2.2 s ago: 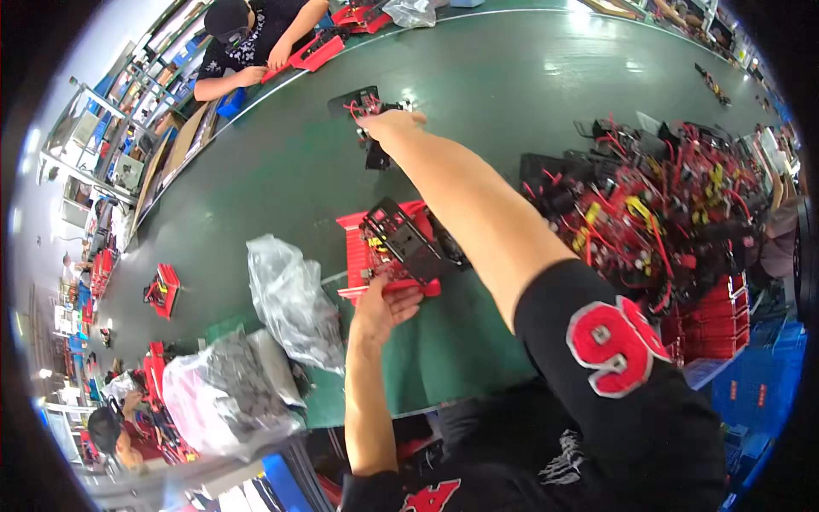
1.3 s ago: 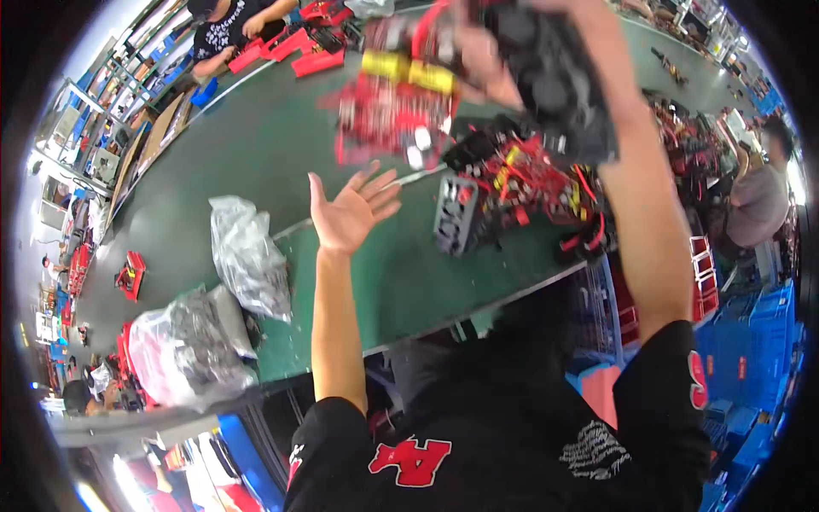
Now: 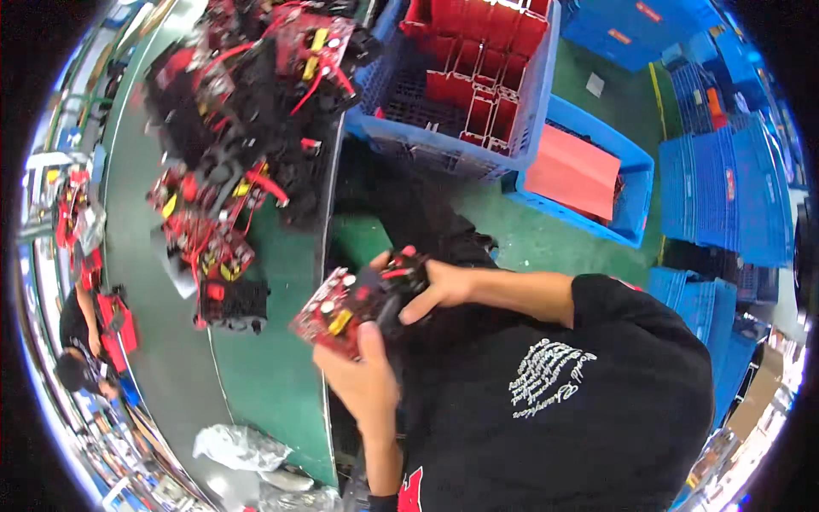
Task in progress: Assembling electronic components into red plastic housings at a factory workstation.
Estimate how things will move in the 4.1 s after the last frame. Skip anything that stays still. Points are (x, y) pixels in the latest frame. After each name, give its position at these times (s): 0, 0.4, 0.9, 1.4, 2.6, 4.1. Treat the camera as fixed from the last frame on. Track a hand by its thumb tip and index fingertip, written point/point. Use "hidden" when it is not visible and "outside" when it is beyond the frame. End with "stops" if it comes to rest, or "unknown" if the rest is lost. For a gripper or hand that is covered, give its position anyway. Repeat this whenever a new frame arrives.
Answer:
red circuit board with black end panels: (361, 302) (587, 205) (549, 208) (583, 218) (443, 229) (348, 325)
red ribbed housing: hidden hidden (440, 112) (448, 102) (287, 382) (282, 391)
left hand: (369, 325)/(332, 319) (516, 112)/(519, 127) (463, 111)/(447, 108) (426, 138)/(414, 129) (287, 417)/(299, 422) (303, 400)/(278, 384)
right hand: (406, 321)/(370, 275) (608, 171)/(582, 159) (591, 213)/(561, 187) (604, 168)/(599, 192) (460, 197)/(419, 207) (381, 332)/(346, 288)

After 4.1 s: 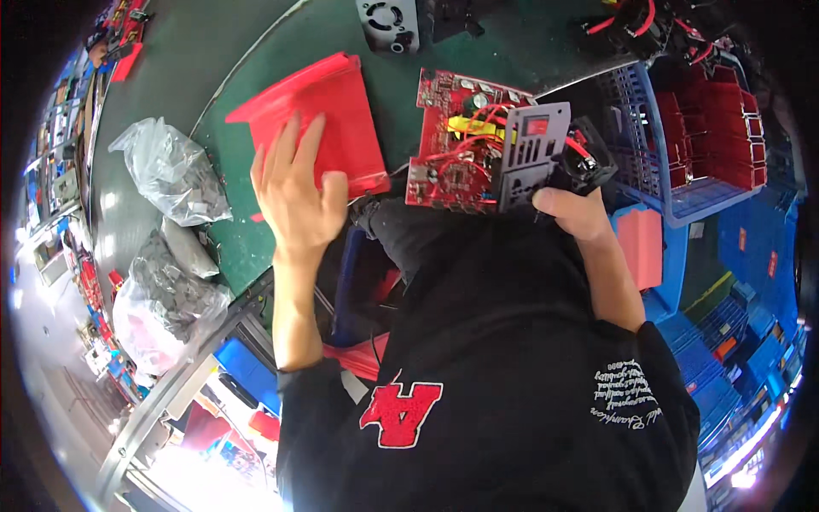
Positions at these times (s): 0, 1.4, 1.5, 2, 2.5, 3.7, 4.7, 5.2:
red circuit board with black end panels: (499, 147) (459, 154) (460, 157) (440, 149) (448, 163) (450, 169) (452, 162) (439, 158)
left hand: (332, 164)/(322, 119) (322, 182)/(334, 120) (323, 183)/(334, 121) (316, 191)/(331, 127) (319, 188)/(330, 125) stops
right hand: (539, 194)/(534, 121) (475, 210)/(478, 142) (475, 212)/(479, 147) (463, 217)/(459, 154) (475, 232)/(470, 172) (495, 224)/(483, 169) (485, 222)/(460, 148) (476, 216)/(450, 141)

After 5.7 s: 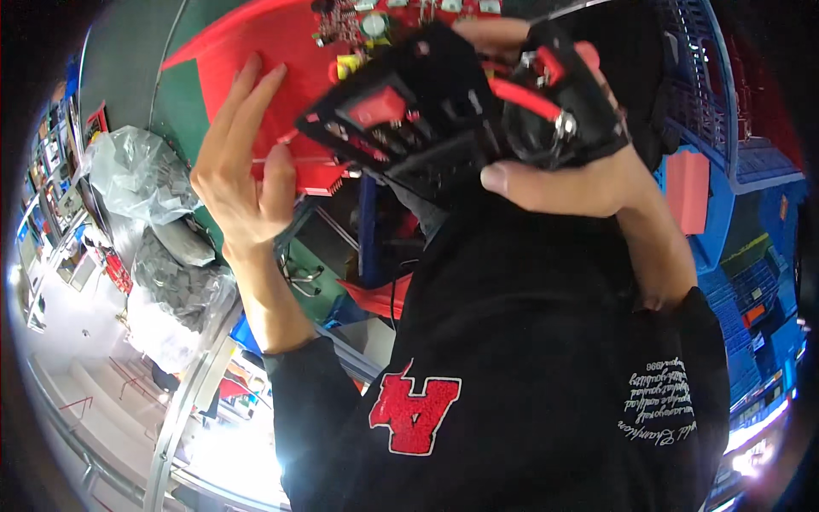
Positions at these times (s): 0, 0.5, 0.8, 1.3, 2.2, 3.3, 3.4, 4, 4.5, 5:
red circuit board with black end panels: (435, 96) (442, 153) (444, 139) (464, 149) (420, 82) (273, 110) (269, 102) outside hidden hidden
red ribbed housing: (266, 87) (287, 112) (290, 114) (292, 109) (269, 86) (228, 104) (222, 107) outside hidden hidden
left hand: (278, 151)/(280, 76) (253, 123)/(252, 65) (261, 123)/(270, 57) (262, 117)/(269, 59) (279, 152)/(278, 78) (254, 142)/(180, 139) (270, 157)/(239, 168) outside (151, 17)/(151, 11) (327, 140)/(336, 133)
right hand: (501, 170)/(457, 42) (509, 146)/(452, 35) (504, 111)/(468, 13) (524, 131)/(477, 24) (492, 168)/(467, 55) (295, 116)/(280, 80) (290, 117)/(273, 77) (558, 41)/outside (753, 119)/(755, 119) (726, 36)/(736, 48)

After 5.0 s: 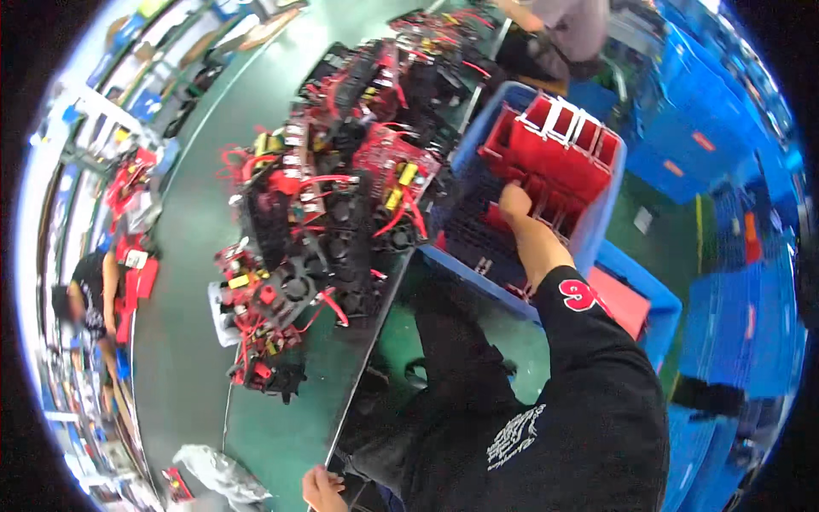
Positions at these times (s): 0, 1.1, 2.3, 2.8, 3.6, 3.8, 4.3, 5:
red ribbed housing: (504, 218) (364, 422) (324, 428) (329, 422) (344, 475) (345, 474) (317, 453) (324, 511)
left hand: (324, 469)/(328, 465) (347, 435)/(349, 408) (330, 448)/(329, 430) (331, 441)/(335, 425) (305, 479)/(295, 469) (308, 460)/(294, 453) (327, 500)/(305, 492) outside
right hand: (503, 192)/(516, 185) (430, 440)/(422, 441) (371, 444)/(350, 430) (375, 435)/(353, 418) (357, 446)/(344, 435) (354, 455)/(341, 443) (342, 449)/(325, 423) (292, 456)/(299, 453)

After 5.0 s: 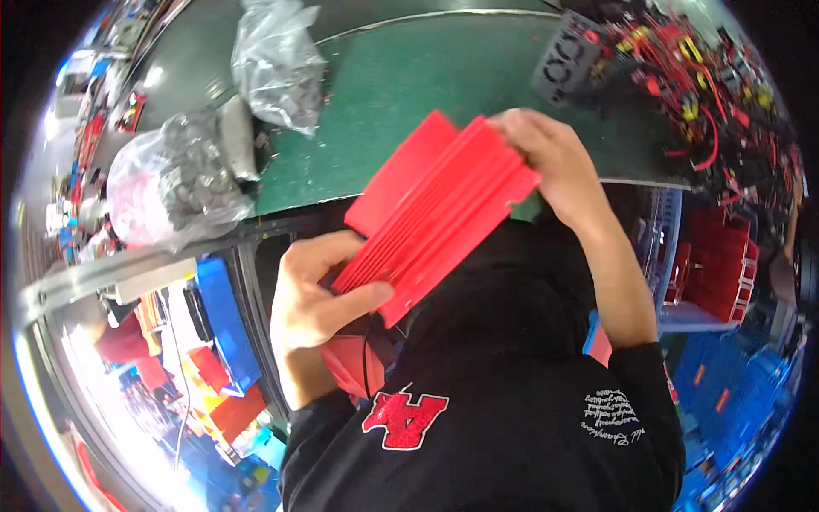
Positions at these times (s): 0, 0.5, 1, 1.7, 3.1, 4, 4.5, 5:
red ribbed housing: (435, 215) (280, 329) (309, 153) (430, 90) (291, 189) (439, 100) (437, 84) (437, 84)
left hand: (389, 294)/(378, 274) (277, 383)/(278, 363) (257, 232)/(276, 196) (435, 167)/(427, 124) (295, 275)/(293, 248) (380, 170)/(387, 156) (391, 147)/(367, 115) (469, 137)/(467, 129)
right hand: (504, 123)/(492, 129) (290, 147)/(293, 139) (438, 76)/(425, 62) (443, 125)/(446, 110) (417, 63)/(418, 65) (754, 176)/(761, 182) unknown

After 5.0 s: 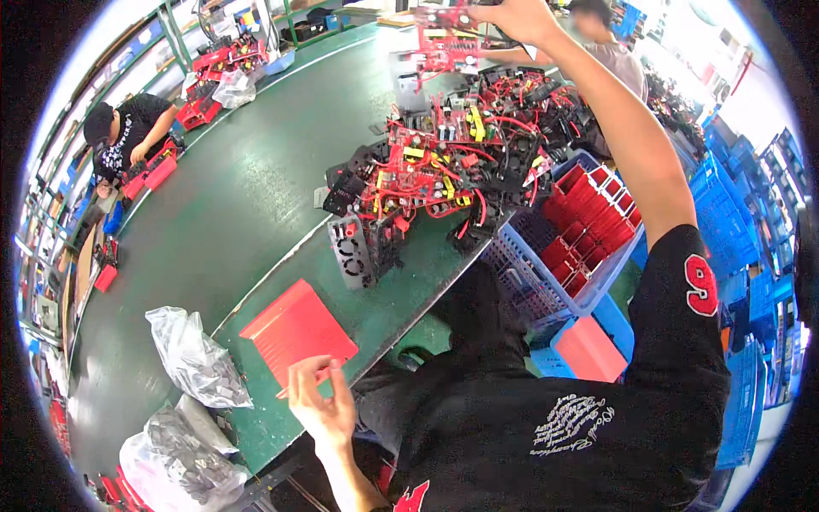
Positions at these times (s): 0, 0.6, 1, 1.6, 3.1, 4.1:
red ribbed housing: (299, 335) (299, 335) (299, 335) (299, 335) (305, 356) (305, 353)
red circuit board with black end panels: (448, 45) (431, 227) (423, 316) (416, 324) (399, 368) (394, 364)
left hand: (334, 364)/(329, 361) (357, 319)/(375, 295) (408, 329)/(399, 314) (428, 327)/(365, 321) (315, 386)/(321, 390) (317, 385)/(321, 389)
right hand: (471, 10)/outside (502, 164)/(512, 88) (445, 297)/(441, 282) (431, 352)/(434, 308) (416, 397)/(411, 354) (419, 395)/(408, 352)

